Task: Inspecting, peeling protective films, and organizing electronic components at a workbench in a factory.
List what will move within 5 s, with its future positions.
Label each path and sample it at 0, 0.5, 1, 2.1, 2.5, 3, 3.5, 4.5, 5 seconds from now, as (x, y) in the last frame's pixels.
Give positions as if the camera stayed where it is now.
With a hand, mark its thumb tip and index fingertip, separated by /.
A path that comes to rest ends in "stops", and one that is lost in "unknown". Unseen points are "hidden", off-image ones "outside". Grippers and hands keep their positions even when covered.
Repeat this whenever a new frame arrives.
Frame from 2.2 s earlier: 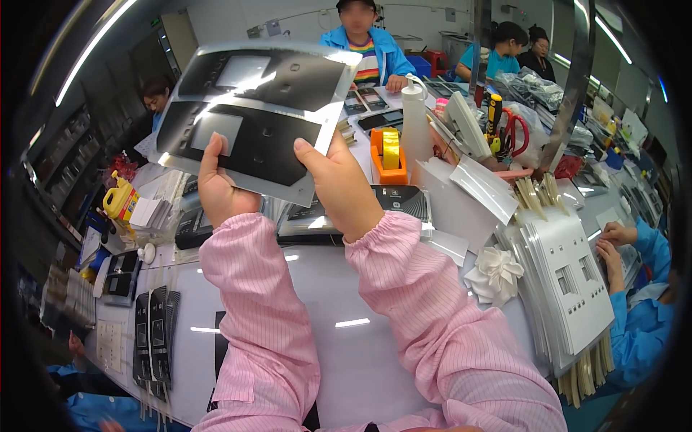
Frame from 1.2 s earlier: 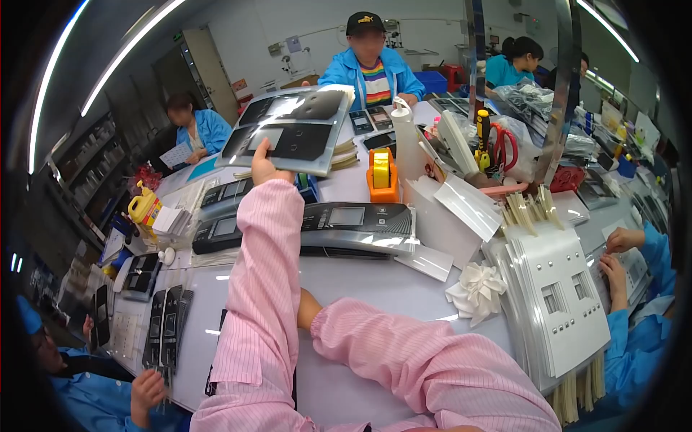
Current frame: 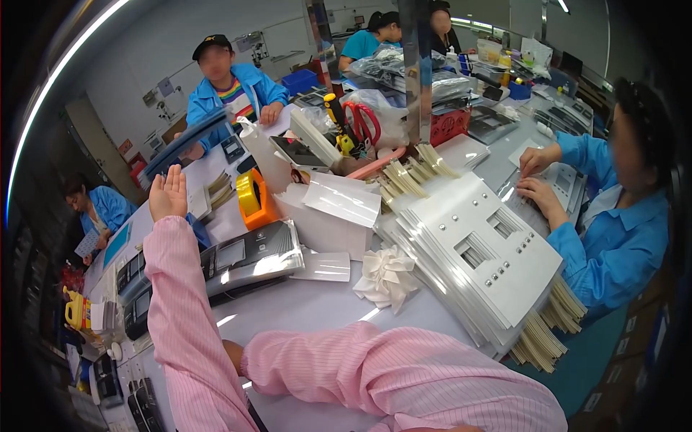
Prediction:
stack of black panels with clear edges: (247, 255) (247, 255) (247, 255) (247, 255) (214, 273) (199, 246) (203, 243) (197, 246) (197, 248)
left hand: (139, 192)/(146, 187) (322, 406)/(322, 387) (247, 361)/(245, 347) (224, 359)/(223, 344) (257, 370)/(258, 350) stops
right hand: (196, 386)/(190, 376) (194, 363)/(189, 366) (204, 349)/(196, 344) (233, 342)/(218, 327) (230, 285)/(211, 262) (211, 262)/(215, 239) stops

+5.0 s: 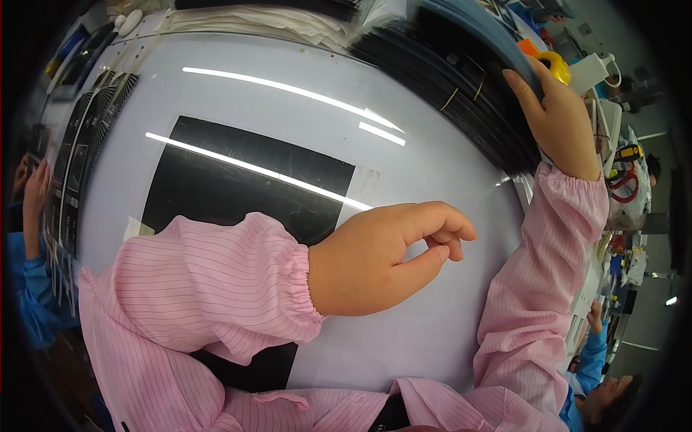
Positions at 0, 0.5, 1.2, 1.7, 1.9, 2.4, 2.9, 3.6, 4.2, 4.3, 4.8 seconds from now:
stack of black panels with clear edges: (487, 35) (594, 73) (567, 57) (564, 60) (617, 84) (549, 38) (477, 71) (485, 85) stops
left hand: (438, 254)/(465, 237) (427, 253)/(454, 232) (426, 247)/(449, 228) (426, 249)/(449, 228) (429, 250)/(452, 229) (431, 252)/(454, 231) (429, 254)/(451, 233) (435, 252)/(449, 249) (428, 312)/(446, 300) (397, 384)/(420, 379) (284, 405)/(295, 411)

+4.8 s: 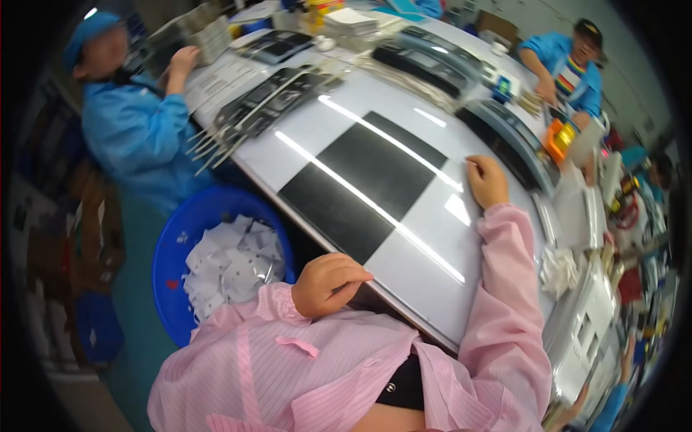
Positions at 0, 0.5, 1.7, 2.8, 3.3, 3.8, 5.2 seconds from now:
left hand: (356, 280)/(369, 276) (403, 260)/(417, 256) (405, 260)/(417, 256) (404, 260)/(416, 256) (404, 264)/(417, 259) (409, 245)/(426, 233) (409, 75)/(427, 60)
right hand: (470, 164)/(468, 160) (472, 177)/(469, 173) (475, 175)/(472, 173) (470, 177)/(468, 173) (473, 177)/(470, 175) (473, 177)/(470, 173) (467, 185)/(463, 179)

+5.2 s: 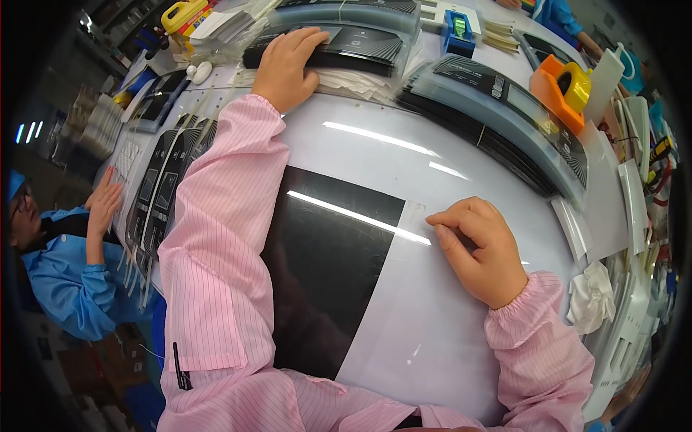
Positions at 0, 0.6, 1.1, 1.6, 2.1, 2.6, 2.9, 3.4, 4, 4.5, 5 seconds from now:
stack of black windowed panels: (327, 49) (326, 45) (328, 31) (334, 30) (325, 50) (332, 6) (317, 0) (318, 51) (326, 51) stops
left hand: (310, 66)/(326, 32) (315, 58)/(325, 30) (307, 27)/(298, 1) (311, 29)/(302, 2) (318, 66)/(320, 38) (305, 29)/(300, 33) (292, 21)/(290, 36) (324, 41)/(320, 38) (474, 283)/(513, 260) (458, 314)/(499, 274) (449, 301)/(484, 273)
right hand: (447, 231)/(439, 224) (447, 231)/(440, 223) (446, 231)/(440, 224) (448, 231)/(442, 225) (446, 228)/(439, 220) (446, 224)/(438, 216) (446, 227)/(438, 219) (451, 214)/(443, 208) (465, 208)/(456, 197) (491, 343)/(501, 330) (576, 410)/(606, 397)

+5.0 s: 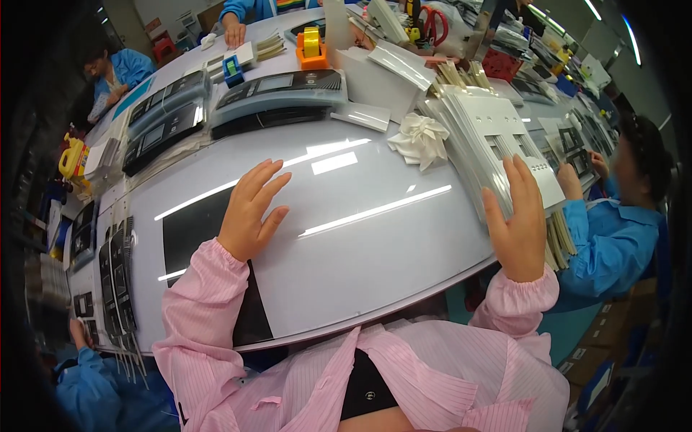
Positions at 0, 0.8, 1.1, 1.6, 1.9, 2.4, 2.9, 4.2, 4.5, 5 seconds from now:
white two-window membrane switch sheet: (506, 146) (555, 141) (470, 124) (320, 175) (288, 192) (299, 205) (303, 206) (323, 210) stops
white two-window membrane switch sheet: hidden (502, 152) (448, 150) (442, 168) (432, 161) (517, 148) stops
left hand: (287, 206)/(289, 175) (291, 209)/(299, 180) (362, 229)/(366, 191) (295, 217)/(299, 170) (250, 220)/(261, 177) (260, 234)/(278, 188) (262, 237)/(281, 189) (295, 242)/(315, 205) (293, 241)/(314, 206) (292, 236)/(313, 201)
right hand: (490, 197)/(505, 163) (615, 216)/(614, 207) (591, 211)/(588, 201) (447, 271)/(440, 248) (462, 234)/(442, 213) (561, 214)/(547, 192) (514, 220)/(519, 197) (402, 235)/(394, 223) (401, 232)/(395, 221) (407, 235)/(400, 223)

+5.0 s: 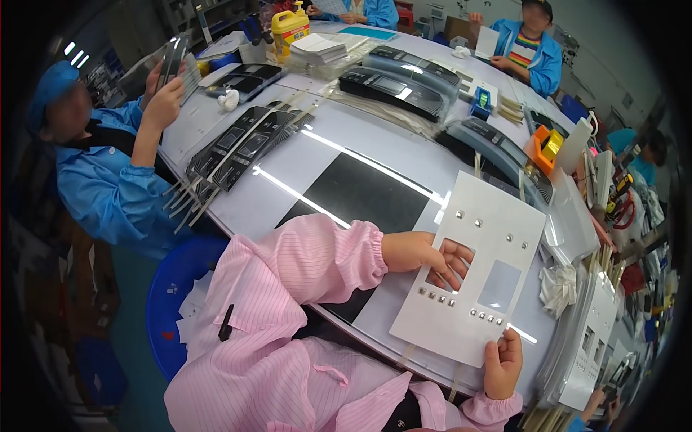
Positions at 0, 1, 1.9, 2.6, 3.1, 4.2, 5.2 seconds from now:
white two-window membrane switch sheet: (470, 272) (593, 349) (591, 354) (589, 349) stops
small glossy white backing sheets: hidden (545, 242) (545, 242) (545, 242) (559, 249) (496, 330) (496, 315)
left hand: (445, 274)/(473, 264) (432, 202)/(447, 188) (427, 200)/(444, 186) (441, 209)/(458, 192) (534, 237)/(549, 238) (473, 327)/(507, 314) (475, 313)/(488, 306)
right hand: (496, 343)/(498, 331) (586, 408)/(604, 402) (577, 394)/(584, 386) (522, 387)/(546, 374) (471, 350)/(483, 336) (479, 346)/(519, 313) (483, 334)/(495, 316)

